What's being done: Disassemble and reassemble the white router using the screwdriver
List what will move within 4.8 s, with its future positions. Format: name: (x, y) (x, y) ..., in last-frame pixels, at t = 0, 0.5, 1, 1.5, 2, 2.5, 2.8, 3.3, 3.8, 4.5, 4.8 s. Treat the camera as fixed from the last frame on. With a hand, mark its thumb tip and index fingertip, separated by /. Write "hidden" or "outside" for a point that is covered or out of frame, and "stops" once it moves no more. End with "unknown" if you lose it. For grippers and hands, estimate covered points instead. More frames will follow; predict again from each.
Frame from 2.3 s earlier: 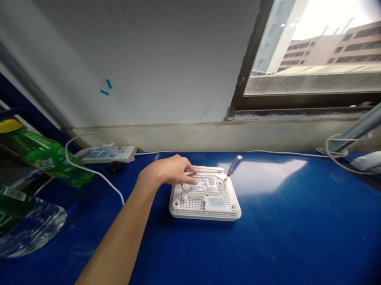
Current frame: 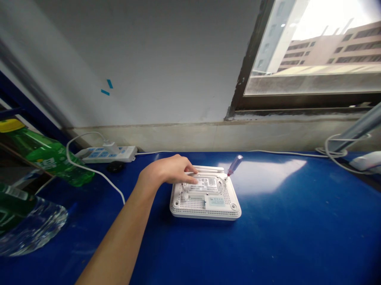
purple-handled screwdriver: (233, 167) (233, 167) (233, 167) (227, 171) (226, 170) (225, 169) (232, 165) (230, 165) stops
left hand: (198, 183)/(197, 174) (198, 184)/(198, 174) (198, 182)/(200, 176) (205, 225)/(208, 169) (205, 215)/(209, 167) (209, 214)/(209, 169) (207, 209)/(210, 169) stops

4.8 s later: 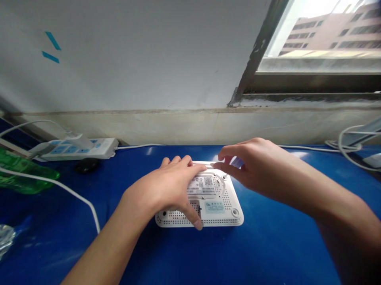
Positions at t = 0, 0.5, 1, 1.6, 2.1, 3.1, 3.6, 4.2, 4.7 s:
purple-handled screwdriver: (235, 164) (237, 161) (236, 163) (233, 164) (234, 163) (238, 166) (233, 164) (250, 154) (286, 153)
small black screw: hidden hidden hidden hidden hidden hidden hidden (231, 176) (253, 181)
left hand: (205, 232)/(210, 172) (204, 232)/(210, 171) (205, 230)/(210, 171) (204, 233)/(209, 170) (204, 230)/(209, 170) (204, 230)/(210, 169) (203, 229)/(210, 171) (208, 219)/(211, 166) (251, 180)/(249, 183)
right hand: (222, 164)/(221, 164) (222, 163)/(223, 165) (224, 161)/(210, 155) (225, 170)/(206, 151) (218, 166)/(208, 152) (227, 164)/(209, 153) (226, 169)/(209, 151) (239, 160)/(220, 143) (273, 161)/(249, 141)

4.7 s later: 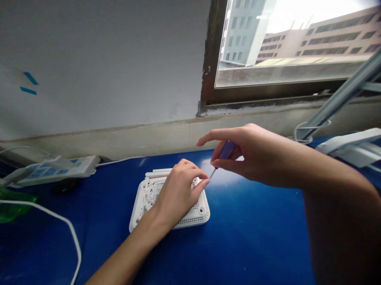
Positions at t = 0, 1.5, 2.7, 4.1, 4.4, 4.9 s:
white router: (169, 201) (166, 188) (165, 184) stops
purple-handled screwdriver: (224, 154) (192, 174) (197, 177) (197, 177) (197, 178) (194, 176)
left hand: (211, 180)/(211, 183) (177, 215)/(185, 166) (178, 208)/(185, 169) (178, 209)/(186, 165) (178, 208)/(186, 166) (178, 208)/(184, 168)
right hand: (216, 162)/(199, 148) (190, 178)/(186, 177) (185, 174)/(189, 176) (182, 177)/(192, 177) (191, 183)/(174, 172) (191, 181)/(169, 168)

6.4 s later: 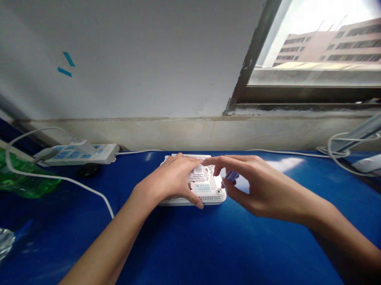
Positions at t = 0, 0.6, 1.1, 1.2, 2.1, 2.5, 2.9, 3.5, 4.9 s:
purple-handled screwdriver: (231, 177) (231, 176) (230, 176) (229, 177) (230, 174) (232, 176) (245, 170) (278, 174) (254, 168)
small black screw: hidden hidden hidden hidden hidden hidden (224, 189) hidden (244, 200)
left hand: (204, 209)/(209, 167) (203, 209)/(208, 168) (203, 209)/(210, 166) (204, 209)/(210, 167) (204, 210)/(206, 168) (203, 208)/(208, 166) (209, 209)/(209, 162) (241, 192)/(244, 197) (204, 167)/(188, 160)
right hand: (222, 184)/(202, 167) (218, 177)/(207, 174) (222, 181)/(203, 166) (220, 184)/(202, 170) (223, 183)/(210, 165) (222, 187)/(216, 172) (232, 179)/(226, 164) (272, 183)/(254, 170) (245, 183)/(232, 159)

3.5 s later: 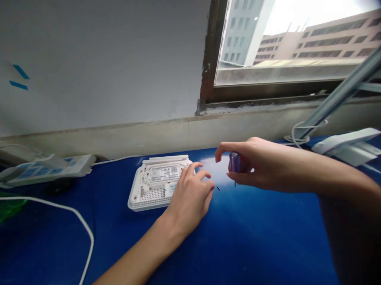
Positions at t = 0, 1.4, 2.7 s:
white router: (163, 184) (163, 188) (172, 182)
purple-handled screwdriver: (235, 165) (211, 163) (200, 183)
left hand: (212, 187)/(215, 191) (177, 167)/(165, 163) (188, 216)/(185, 162)
right hand: (231, 175)/(217, 164) (203, 178)/(195, 157) (192, 183)/(185, 181)

